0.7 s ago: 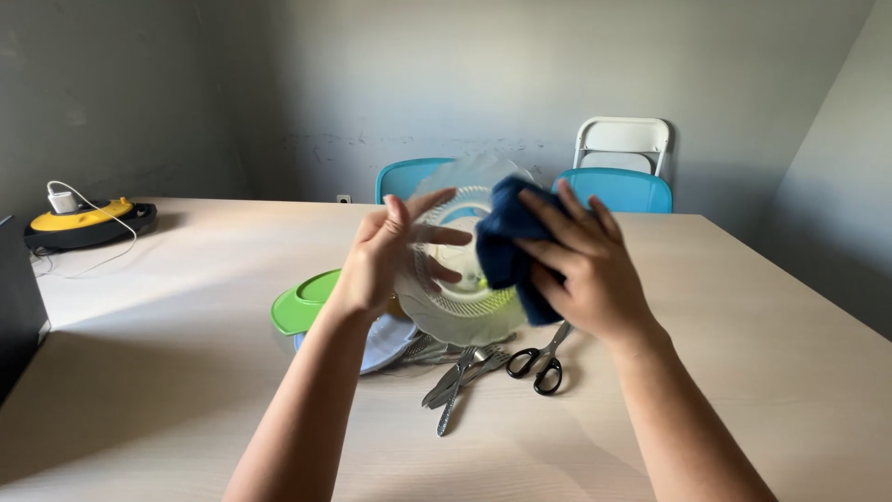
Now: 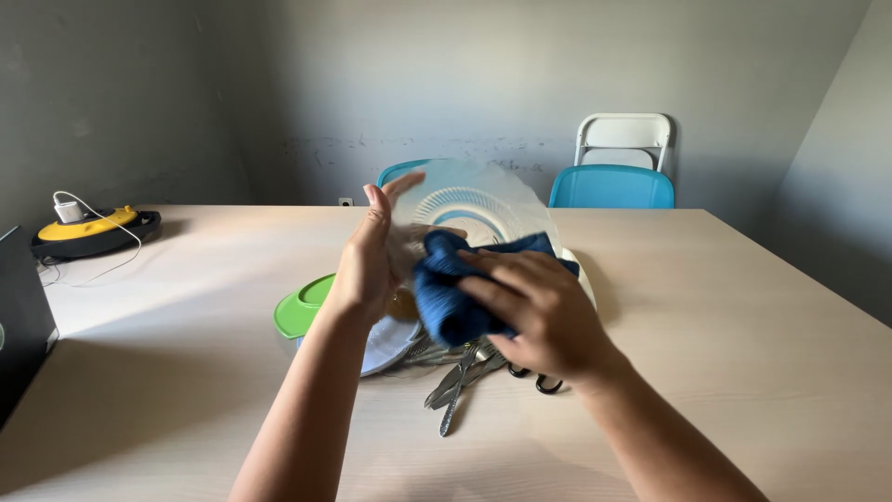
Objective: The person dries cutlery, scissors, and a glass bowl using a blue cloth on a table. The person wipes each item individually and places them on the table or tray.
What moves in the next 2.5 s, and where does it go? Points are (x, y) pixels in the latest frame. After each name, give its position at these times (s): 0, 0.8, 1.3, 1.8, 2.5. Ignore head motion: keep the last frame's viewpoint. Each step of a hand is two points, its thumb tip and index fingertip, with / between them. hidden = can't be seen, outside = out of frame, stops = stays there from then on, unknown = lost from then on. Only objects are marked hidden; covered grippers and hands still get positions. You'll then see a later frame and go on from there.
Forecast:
clear glass bowl: (472, 244) (530, 232) (519, 230) (503, 266) (451, 228)
blue cloth: (467, 286) (591, 218) (629, 183) (549, 206) (498, 253)
left hand: (368, 187)/(421, 175) (454, 231)/(459, 228) (444, 217)/(454, 226) (442, 218)/(463, 235) (366, 198)/(393, 210)
right hand: (477, 315)/(460, 286) (595, 219)/(593, 211) (602, 202)/(633, 180) (541, 236)/(542, 193) (489, 300)/(488, 274)

